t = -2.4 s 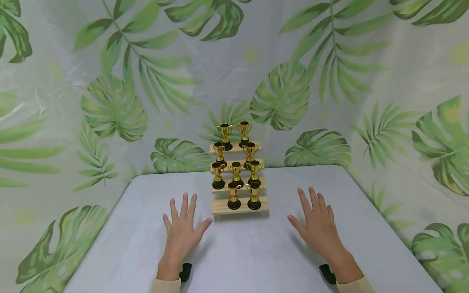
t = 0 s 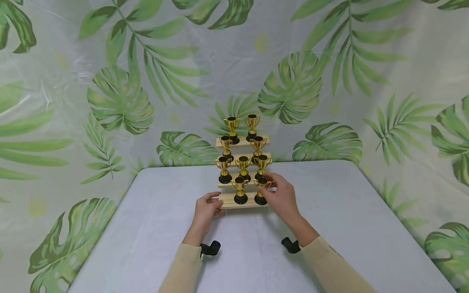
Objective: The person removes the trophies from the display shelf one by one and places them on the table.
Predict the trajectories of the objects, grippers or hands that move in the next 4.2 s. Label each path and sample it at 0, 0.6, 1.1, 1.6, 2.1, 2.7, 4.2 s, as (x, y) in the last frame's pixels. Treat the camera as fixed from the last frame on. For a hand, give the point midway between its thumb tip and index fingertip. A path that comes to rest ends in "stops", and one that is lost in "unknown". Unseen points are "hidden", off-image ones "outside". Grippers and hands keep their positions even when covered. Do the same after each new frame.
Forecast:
small gold trophy with black base: (261, 190) (261, 190) (265, 190) (275, 188) (286, 185) (295, 187) (298, 194)
right hand: (263, 180) (262, 180) (267, 179) (276, 177) (288, 175) (297, 177) (301, 182)

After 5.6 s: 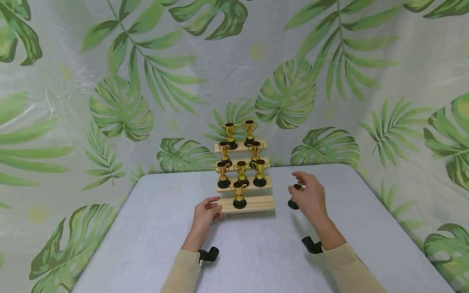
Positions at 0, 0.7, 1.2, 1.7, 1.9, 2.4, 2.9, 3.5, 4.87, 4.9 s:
small gold trophy with black base: (239, 195) (239, 195) (239, 195) (239, 195) (239, 195) (239, 195) (238, 195) (244, 194) (279, 174) (281, 173)
right hand: (293, 179) (274, 181) (260, 184) (249, 184) (246, 184) (241, 184) (239, 185) (244, 184) (282, 164) (283, 164)

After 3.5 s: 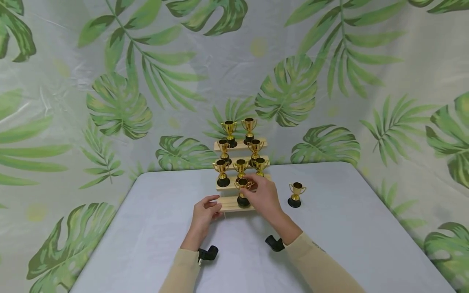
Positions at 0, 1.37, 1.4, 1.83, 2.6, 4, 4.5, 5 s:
small gold trophy with black base: (243, 193) (280, 173) (282, 172) (296, 168) (315, 172) (314, 187) (313, 191) (314, 194)
right hand: (244, 183) (282, 163) (283, 163) (299, 159) (318, 162) (318, 178) (317, 182) (317, 184)

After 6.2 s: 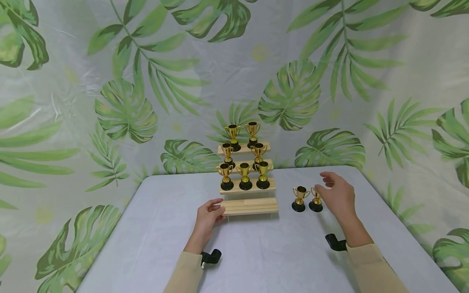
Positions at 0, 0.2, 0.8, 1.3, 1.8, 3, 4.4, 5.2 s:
small gold trophy with black base: (263, 175) (263, 175) (263, 175) (263, 175) (263, 175) (263, 175) (273, 169) (294, 165)
right hand: (321, 179) (319, 177) (303, 175) (288, 174) (277, 168) (264, 164) (274, 160) (296, 157)

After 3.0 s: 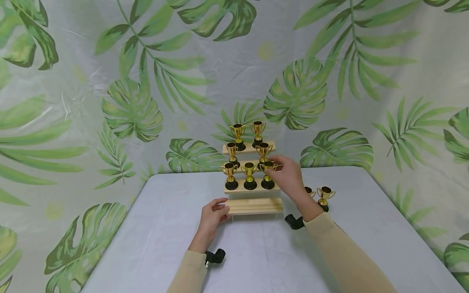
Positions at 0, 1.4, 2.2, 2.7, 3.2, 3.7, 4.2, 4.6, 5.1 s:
small gold trophy with black base: (268, 175) (278, 169) (300, 166) (310, 168) (310, 174) (307, 179) (304, 183) stops
right hand: (269, 164) (279, 160) (301, 157) (313, 158) (313, 165) (309, 172) stops

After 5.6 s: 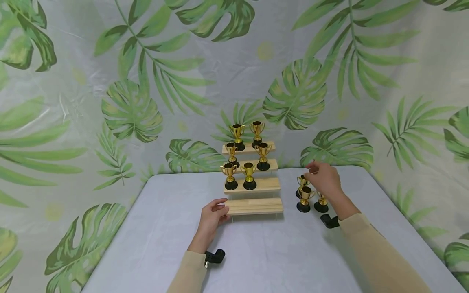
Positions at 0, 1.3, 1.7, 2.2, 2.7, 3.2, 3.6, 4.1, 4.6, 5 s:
small gold trophy with black base: (249, 176) (249, 176) (249, 176) (249, 176) (249, 176) (249, 176) (250, 176) (253, 177) (257, 179) (262, 180)
right hand: (307, 170) (285, 169) (275, 169) (263, 169) (254, 166) (248, 165) (248, 167) (251, 167) (256, 169) (262, 170)

